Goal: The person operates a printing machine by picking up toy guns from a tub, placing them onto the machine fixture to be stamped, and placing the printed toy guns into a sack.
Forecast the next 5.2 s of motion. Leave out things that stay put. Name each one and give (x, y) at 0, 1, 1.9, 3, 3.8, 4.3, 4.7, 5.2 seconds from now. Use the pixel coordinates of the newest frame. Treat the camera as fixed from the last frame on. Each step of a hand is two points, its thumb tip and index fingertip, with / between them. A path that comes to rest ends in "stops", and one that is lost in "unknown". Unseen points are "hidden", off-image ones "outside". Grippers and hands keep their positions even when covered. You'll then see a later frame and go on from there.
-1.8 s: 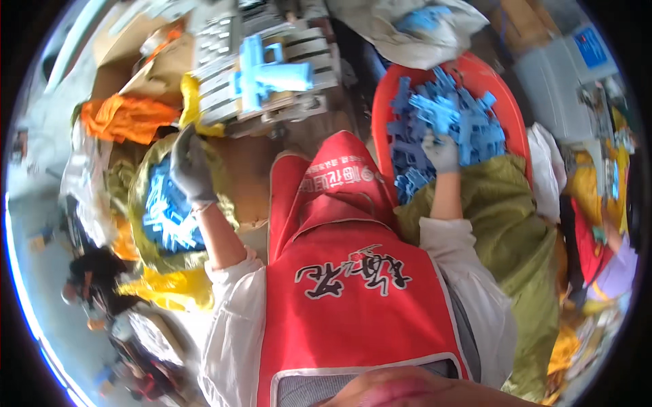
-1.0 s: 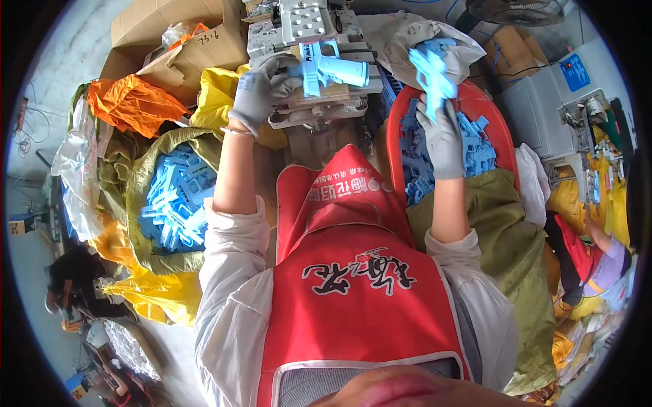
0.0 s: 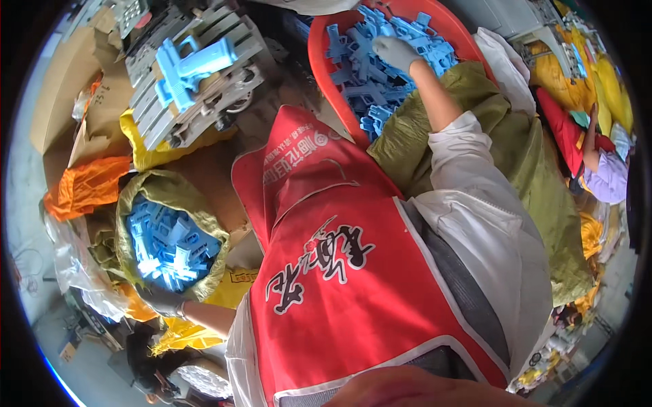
light blue toy gun: hidden hidden (370, 28) (188, 75) (188, 75) (188, 75) (188, 75) (138, 100)
light blue toy gun: hidden hidden hidden hidden hidden hidden (398, 53) (232, 28)
left hand: (144, 282)/(137, 281) (145, 193)/(142, 184) (171, 97)/(159, 80) (158, 290)/(152, 291) (158, 226)/(153, 221) (154, 203)/(148, 196) (169, 110)/(153, 93) (141, 131)/(132, 124)
right hand: (369, 46)/(367, 41) (376, 100)/(378, 84) (383, 49)/(382, 25) (374, 16)/(373, 6) (364, 44)/(359, 37) (379, 75)/(380, 62) (418, 66)/(413, 52) (280, 24)/(271, 5)

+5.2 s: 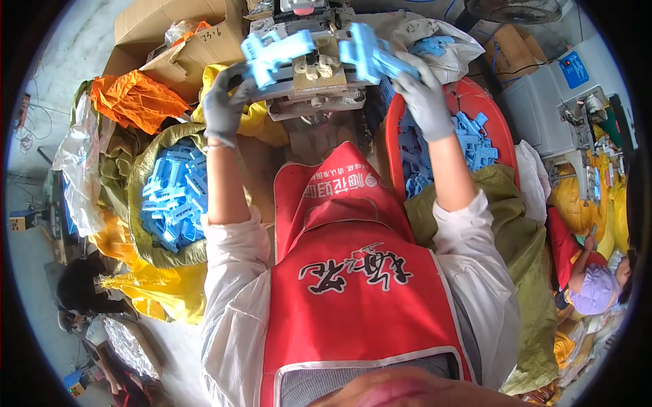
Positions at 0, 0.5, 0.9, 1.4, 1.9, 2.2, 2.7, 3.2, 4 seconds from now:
light blue toy gun: (273, 55) (164, 155) hidden hidden hidden hidden hidden hidden hidden
light blue toy gun: (373, 57) (327, 63) (326, 66) (326, 66) (326, 66) (326, 66) (293, 57) (145, 186) hidden
light blue toy gun: hidden hidden hidden (426, 155) (438, 143) (443, 115) (383, 61) (321, 59) (321, 67)
left hand: (249, 81)/(244, 70) (165, 184)/(156, 178) (150, 196)/(144, 193) (205, 149)/(203, 140) (253, 93)/(253, 80) (292, 78)/(285, 56) (270, 78)/(259, 61) (148, 211)/(143, 211) (170, 179)/(165, 175)
right hand: (401, 74)/(399, 58) (367, 62)/(366, 47) (425, 140)/(430, 135) (434, 152)/(437, 146) (449, 153)/(454, 140) (455, 140)/(459, 127) (410, 90)/(409, 74) (349, 71)/(343, 55) (406, 125)/(418, 112)

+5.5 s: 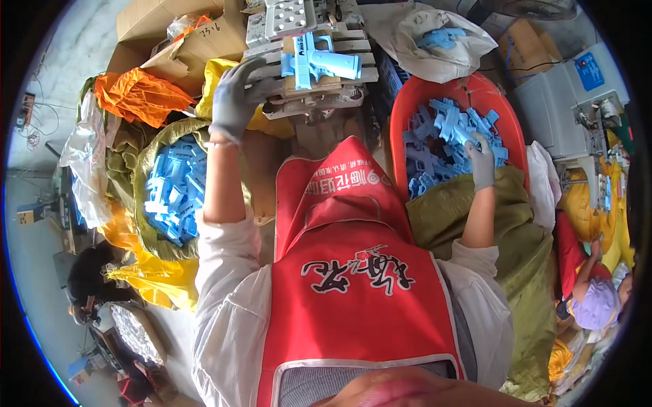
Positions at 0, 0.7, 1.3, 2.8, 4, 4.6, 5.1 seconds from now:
light blue toy gun: (318, 61) (240, 68) (149, 176) hidden hidden hidden hidden
light blue toy gun: (456, 127) (334, 49) (326, 60) (326, 60) (240, 75) (169, 156) hidden
light blue toy gun: hidden hidden hidden hidden (339, 49) (324, 61) (324, 61)
left hand: (262, 77)/(257, 58) (223, 97)/(213, 83) (156, 196)/(146, 194) (205, 173)/(204, 166) (223, 105)/(216, 91) (174, 180)/(165, 175) (172, 184)/(169, 179)
right hand: (466, 144)/(469, 135) (368, 62)/(365, 49) (422, 103)/(420, 89) (413, 149)/(413, 140) (379, 61)/(378, 44) (390, 72)/(390, 51) (432, 134)/(434, 127)

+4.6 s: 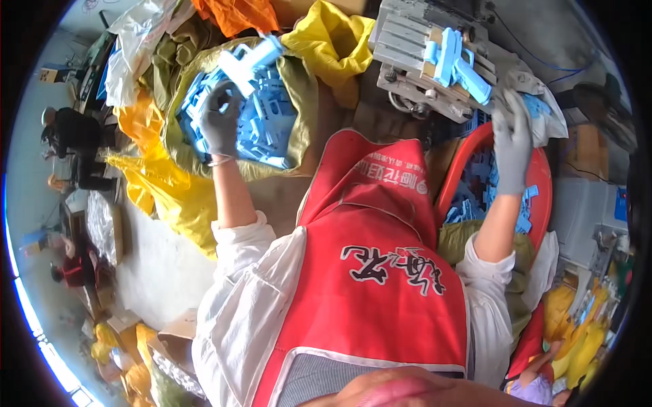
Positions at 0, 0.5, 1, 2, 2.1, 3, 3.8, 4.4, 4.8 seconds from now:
light blue toy gun: (456, 64) (456, 64) (456, 64) (408, 38) (394, 38) hidden hidden hidden hidden
light blue toy gun: hidden hidden (471, 157) (486, 79) (477, 71) (446, 61) (446, 61) (446, 61) (417, 26)
light blue toy gun: hidden hidden hidden hidden hidden hidden hidden (505, 151) (493, 89)
left hand: (233, 93)/(225, 84) (225, 97)/(223, 91) (252, 94)/(251, 86) (365, 43)/(366, 25) (351, 48)/(350, 30) (199, 120)/(191, 113) (247, 99)/(246, 90) (411, 49)/(421, 30) (377, 36)/(374, 18)
right hand: (497, 107)/(506, 91) (481, 172)/(484, 168) (461, 166)/(465, 152) (506, 119)/(507, 103) (499, 109)/(500, 94) (505, 157)/(505, 151) (469, 166)/(476, 156) (506, 177)/(512, 166) (503, 127)/(507, 108)

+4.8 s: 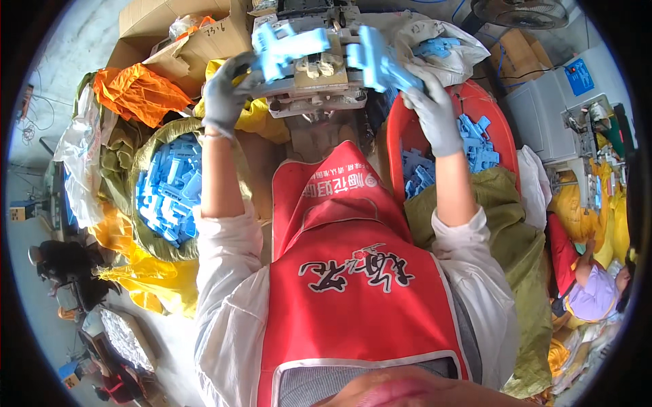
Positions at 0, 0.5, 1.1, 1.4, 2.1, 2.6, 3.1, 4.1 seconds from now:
light blue toy gun: (285, 48) (179, 141) hidden hidden hidden hidden hidden hidden
light blue toy gun: (380, 62) (328, 60) (327, 64) (327, 64) (327, 64) (327, 64) (327, 60) hidden
light blue toy gun: hidden hidden hidden hidden (407, 124) (356, 142) (413, 85) (325, 60)
left hand: (259, 74)/(251, 59) (179, 171)/(171, 166) (166, 177)/(159, 173) (191, 164)/(186, 159) (306, 155)/(303, 135) (336, 148)/(340, 138) (296, 72)/(296, 55) (152, 226)/(140, 231)
right hand: (409, 91)/(406, 71) (361, 74)/(352, 55) (427, 148)/(428, 143) (397, 169)/(398, 162) (411, 144)/(406, 135) (388, 164)/(382, 135) (432, 114)/(432, 95) (281, 163)/(280, 151)

